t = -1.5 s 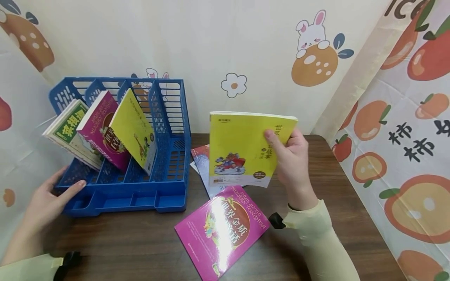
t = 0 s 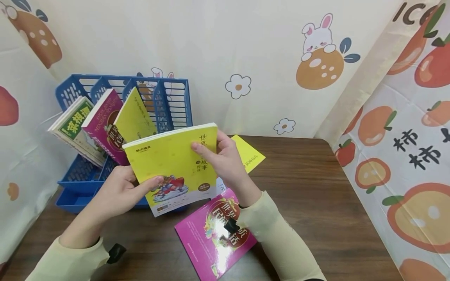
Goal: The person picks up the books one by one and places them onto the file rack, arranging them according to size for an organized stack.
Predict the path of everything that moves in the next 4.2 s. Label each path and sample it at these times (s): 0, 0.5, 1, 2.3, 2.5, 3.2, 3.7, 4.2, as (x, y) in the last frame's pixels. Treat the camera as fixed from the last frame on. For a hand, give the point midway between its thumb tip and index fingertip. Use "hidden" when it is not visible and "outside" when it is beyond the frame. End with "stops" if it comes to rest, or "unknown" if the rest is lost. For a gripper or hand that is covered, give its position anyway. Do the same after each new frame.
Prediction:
yellow book with colorful figure on cover: (176, 166) (126, 143) (85, 116) (137, 118) (139, 122) (144, 122) (144, 125) (141, 126)
left hand: (162, 170) (116, 153) (79, 129) (133, 130) (137, 136) (145, 137) (142, 150) (137, 150)
right hand: (192, 140) (194, 142) (177, 159) (175, 162) stops

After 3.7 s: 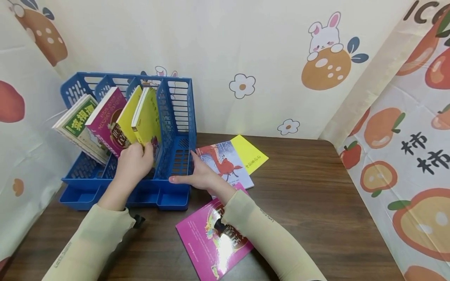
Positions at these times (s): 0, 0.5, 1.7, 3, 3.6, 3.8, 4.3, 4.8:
left hand: (145, 149) (140, 148) (65, 157) (77, 166) stops
right hand: (177, 162) (177, 162) (176, 162) (176, 161) (208, 178) (227, 186) (245, 203) (241, 214)

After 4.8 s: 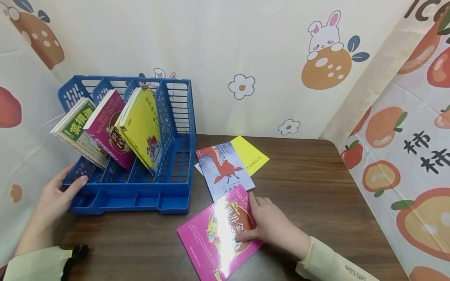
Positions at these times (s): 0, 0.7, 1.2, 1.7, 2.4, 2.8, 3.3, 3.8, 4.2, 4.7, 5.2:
magenta fairy-tale book: (225, 232) (225, 233) (226, 232) (231, 227) (238, 221) (237, 219) (242, 182) (243, 166) (240, 169) (234, 161) (229, 170)
left hand: (75, 170) (75, 170) (75, 169) (75, 170) (75, 170) (75, 170) (74, 170) (74, 170) (72, 171) (101, 156) (202, 160)
right hand: (243, 216) (241, 216) (239, 209) (249, 203) (251, 203) (250, 198) (259, 172) (262, 157) (266, 157) (263, 153) (253, 162)

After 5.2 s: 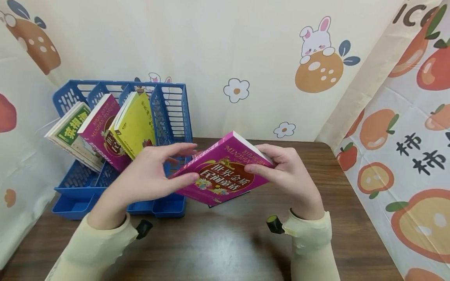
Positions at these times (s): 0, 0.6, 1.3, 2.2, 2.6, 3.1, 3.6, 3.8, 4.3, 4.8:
magenta fairy-tale book: (221, 172) (213, 183) (203, 180) (120, 156) (98, 157) (65, 157) (66, 142) (66, 135) (94, 122) (107, 125)
left hand: (195, 162) (207, 186) (192, 182) (107, 155) (81, 159) (38, 165) unknown
right hand: (246, 164) (234, 172) (229, 164) (194, 158) (182, 167) (178, 169) stops

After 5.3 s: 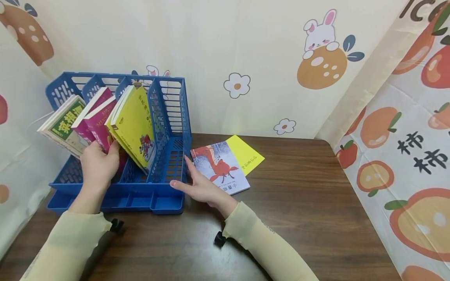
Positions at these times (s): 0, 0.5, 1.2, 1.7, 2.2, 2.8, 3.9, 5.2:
left hand: (111, 138) (105, 143) (107, 136) (105, 148) (103, 151) (81, 152) (64, 167) (66, 169)

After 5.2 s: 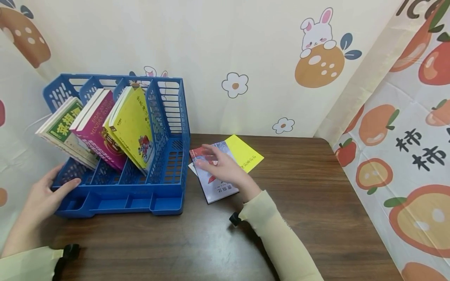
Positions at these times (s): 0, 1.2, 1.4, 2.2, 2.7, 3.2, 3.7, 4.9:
lavender book with red deer: (218, 170) (218, 170) (218, 170) (221, 155) (227, 148) (228, 152) (214, 168) (180, 187)
left hand: (65, 171) (65, 171) (65, 170) (65, 171) (65, 171) (65, 171) (60, 167) (176, 194)
right hand: (198, 155) (227, 183) (227, 183) (240, 153) (241, 138) (247, 135) (230, 153) (180, 176)

